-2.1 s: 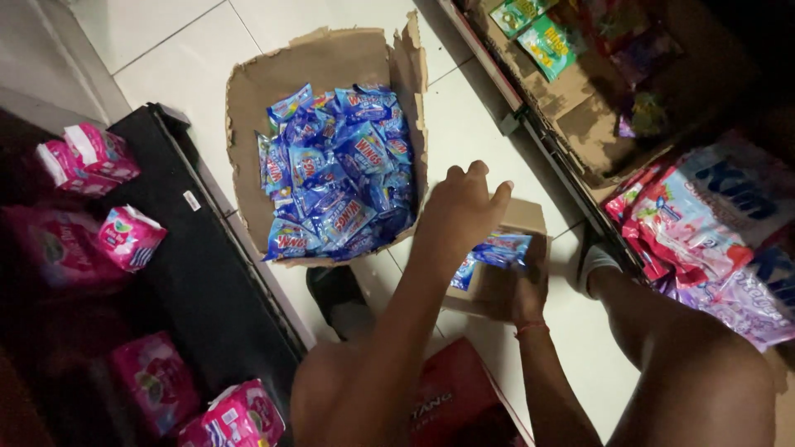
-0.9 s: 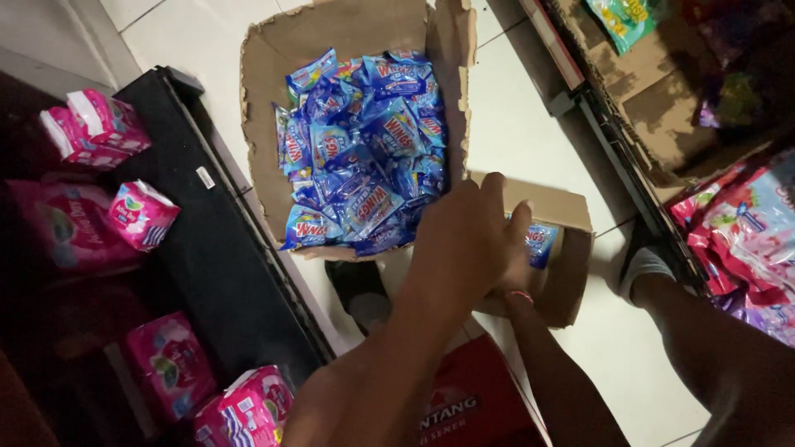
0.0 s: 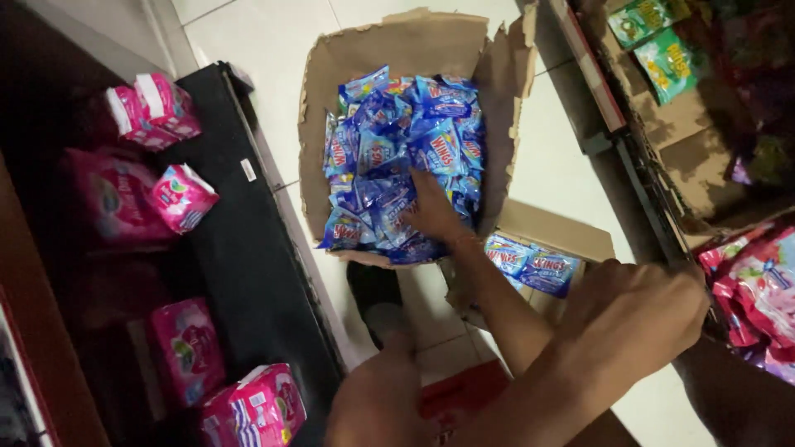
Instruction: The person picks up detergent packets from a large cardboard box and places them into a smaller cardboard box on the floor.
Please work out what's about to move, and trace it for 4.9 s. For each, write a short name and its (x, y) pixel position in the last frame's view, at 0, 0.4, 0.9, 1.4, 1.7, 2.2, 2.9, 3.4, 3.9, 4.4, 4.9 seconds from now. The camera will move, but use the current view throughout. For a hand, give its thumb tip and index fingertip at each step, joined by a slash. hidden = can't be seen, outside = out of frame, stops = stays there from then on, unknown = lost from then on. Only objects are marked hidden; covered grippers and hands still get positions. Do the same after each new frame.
blue Wings detergent packet: (397, 216) (432, 203) (640, 299) (561, 313) (494, 301) stops
blue Wings detergent packet: hidden hidden hidden hidden hidden (430, 210) (546, 271) (554, 290) (537, 299) (573, 294) (573, 294)
left hand: (697, 299)/(675, 301) (686, 289)/(670, 291) (621, 260)/(608, 262) (630, 251)/(601, 237) (634, 250)/(602, 234) (661, 255)/(634, 248) (583, 179)/(539, 158) (545, 239)/(542, 238) (530, 221)/(517, 214) (545, 164)/(540, 164) (600, 183)/(583, 181)
right hand: (406, 205)/(412, 169) (435, 215)/(442, 205) (657, 301)/(638, 277) (563, 327)/(560, 316) (552, 335)/(542, 328) (425, 213)/(423, 180) (531, 250)/(536, 241) (579, 311)/(568, 300) (572, 306)/(551, 300) (500, 224)/(496, 213) (414, 208)/(433, 192)

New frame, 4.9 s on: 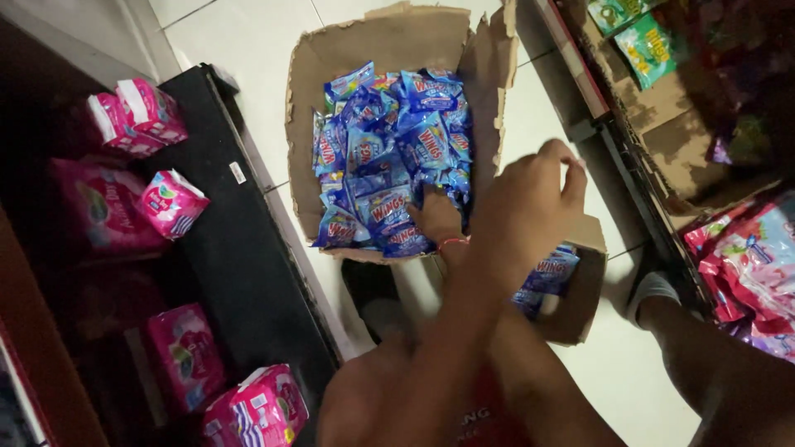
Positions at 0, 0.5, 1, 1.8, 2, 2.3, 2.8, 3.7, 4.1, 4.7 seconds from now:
large torn cardboard box: (395, 132) (395, 132) (395, 132) (395, 132) (395, 132) (395, 132) (417, 144) (430, 239) (431, 272) (431, 272)
small cardboard box: (542, 276) (542, 276) (542, 276) (542, 276) (542, 276) (515, 257) (542, 276) (561, 298) (596, 361) (596, 361)
blue Wings detergent packet: (435, 192) (425, 212) (641, 382) (638, 402) (629, 354) (607, 391) stops
blue Wings detergent packet: hidden hidden hidden hidden hidden hidden hidden hidden (419, 288) (397, 271)
left hand: (574, 162)/(560, 163) (517, 196)/(505, 187) (563, 301)/(540, 267) (492, 397)/(489, 389) (477, 384)/(468, 394) (469, 357)/(461, 364) (446, 268)/(433, 237) (479, 325)/(467, 330) (402, 305)/(368, 296) (402, 293)/(400, 293)
right hand: (406, 208)/(423, 191) (415, 222)/(419, 197) (645, 328)/(628, 298) (633, 339)/(614, 340) (637, 310)/(615, 309) (581, 312)/(573, 317) (562, 349)/(567, 338) (568, 361)/(579, 352) (577, 354)/(587, 325) (592, 369)/(587, 331)

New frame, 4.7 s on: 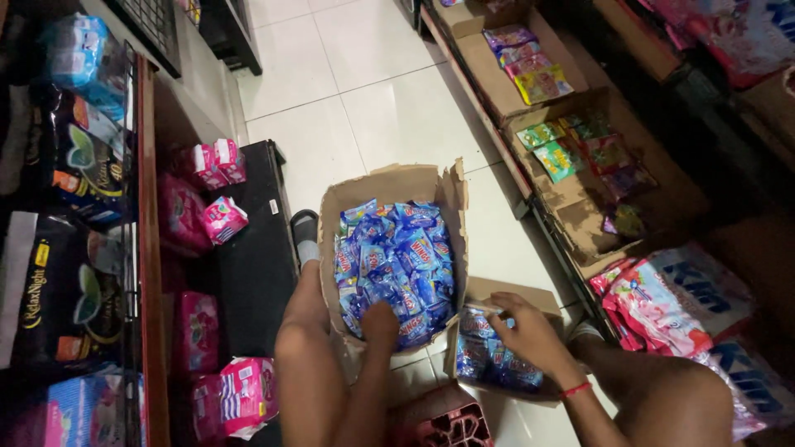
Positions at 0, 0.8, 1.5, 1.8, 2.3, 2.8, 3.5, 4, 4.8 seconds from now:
blue Wings detergent packet: (385, 298) (424, 171) (482, 284) (500, 264) (486, 268) (506, 257) (506, 256) (518, 280) (536, 293)
left hand: (387, 315)/(386, 316) (386, 168)/(401, 155) (474, 264)/(477, 280) (486, 264)/(489, 271) (476, 246)/(477, 244) (487, 263)/(494, 263) (439, 231)/(439, 218) (505, 269)/(509, 273) (499, 283)/(501, 281)
right hand: (493, 314)/(494, 297) (506, 290)/(494, 287) (495, 282)/(489, 279) (510, 267)/(508, 265) (495, 270)/(493, 260) (522, 257)/(512, 253) (524, 260)/(515, 256) (528, 286)/(532, 271) (547, 311)/(549, 299)

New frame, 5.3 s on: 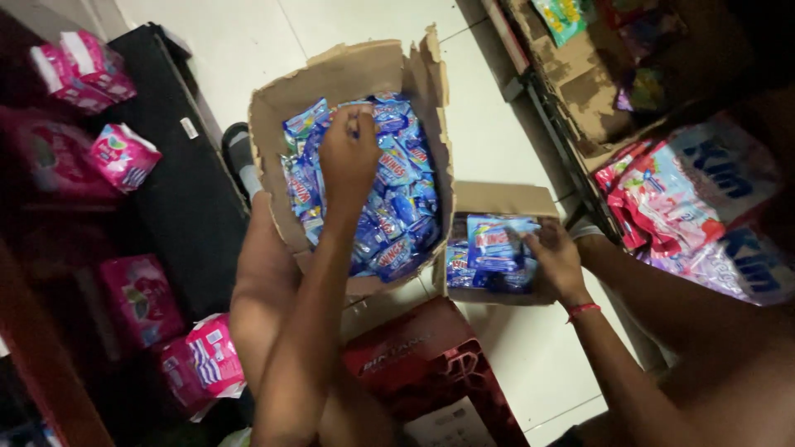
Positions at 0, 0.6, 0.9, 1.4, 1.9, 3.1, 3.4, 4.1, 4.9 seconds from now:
blue Wings detergent packet: (501, 242) (474, 230) stops
blue Wings detergent packet: (397, 255) (394, 259) (420, 238) (506, 222) (539, 233) (524, 233) stops
blue Wings detergent packet: hidden hidden hidden hidden hidden (411, 226) (485, 205) (478, 216) (473, 260)
left hand: (366, 110)/(369, 111) (323, 101)/(326, 102) (413, 145)/(406, 142) (492, 194)/(484, 213) (449, 169)/(442, 176) (394, 129)/(390, 92) (477, 218)/(497, 184) (482, 206)/(464, 195) (415, 162)/(401, 168)
right hand: (526, 236)/(530, 222) (402, 246)/(408, 247) (440, 241)/(432, 206) (523, 194)/(516, 184) (559, 216)/(560, 208) (420, 207)/(412, 216) (514, 181)/(497, 199) (495, 195)/(483, 189) (470, 243)/(463, 234)

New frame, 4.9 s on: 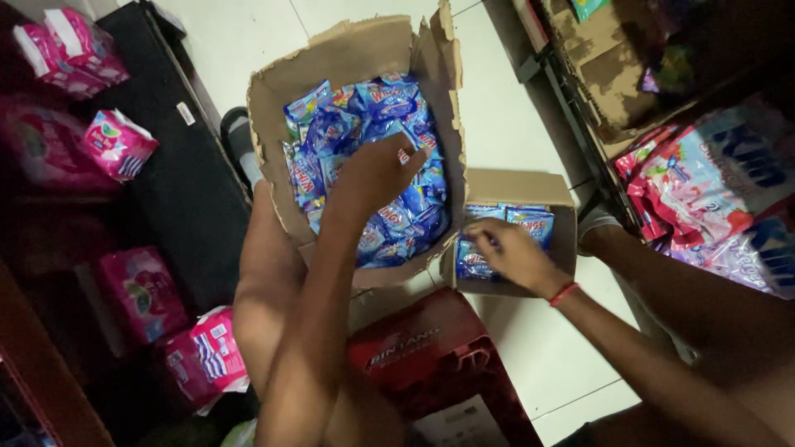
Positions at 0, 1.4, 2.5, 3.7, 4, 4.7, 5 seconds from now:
small cardboard box: (512, 235) (512, 235) (512, 235) (519, 242) (524, 227) (529, 199) (546, 200)
blue Wings detergent packet: (478, 256) (505, 233) stops
blue Wings detergent packet: hidden (385, 229) (529, 212) (600, 267) (600, 267) (600, 267) hidden
blue Wings detergent packet: hidden hidden hidden hidden hidden (407, 208) (489, 188)
left hand: (426, 155)/(411, 159) (417, 158)/(406, 153) (510, 168)/(503, 160) (469, 179)/(449, 148) (449, 177)/(432, 142) (411, 202)/(398, 198) (463, 172)/(454, 181)
right hand: (477, 239)/(470, 230) (399, 224)/(401, 222) (536, 200)/(525, 201) (566, 264)/(551, 257) (576, 269)/(552, 257) (546, 245)/(552, 238) (519, 226)/(537, 158)

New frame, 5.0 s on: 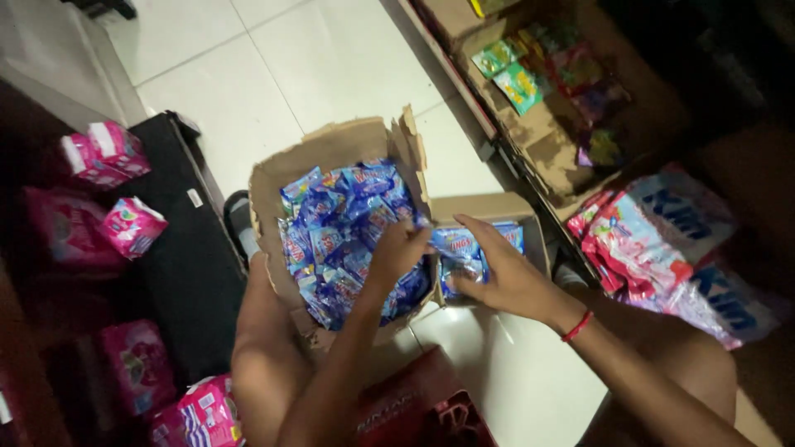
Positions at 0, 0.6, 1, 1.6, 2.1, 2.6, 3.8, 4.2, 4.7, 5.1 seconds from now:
blue Wings detergent packet: (450, 241) (466, 240) (481, 224) (488, 247) (463, 237) (463, 237) (463, 237) (463, 237) (463, 237) hidden
blue Wings detergent packet: hidden hidden hidden hidden (377, 266) (407, 259) (498, 249) (505, 262) (509, 251) hidden
blue Wings detergent packet: hidden hidden hidden hidden hidden hidden hidden (386, 260) (438, 220) (485, 217)
left hand: (429, 231)/(424, 239) (441, 226)/(439, 240) (463, 236)/(458, 221) (422, 227)/(411, 200) (377, 257)/(373, 256) (411, 248)/(404, 247) (404, 246)/(391, 244) (391, 259)/(387, 261) (435, 225)/(435, 221) (439, 232)/(445, 219)
right hand: (463, 266)/(469, 213) (489, 216)/(474, 212) (501, 219)/(491, 213) (500, 244)/(497, 237) (474, 269)/(494, 237) (477, 254)/(485, 232) (508, 265)/(512, 250) (485, 293)/(498, 257) (486, 245)/(469, 260) (490, 218)/(477, 218)

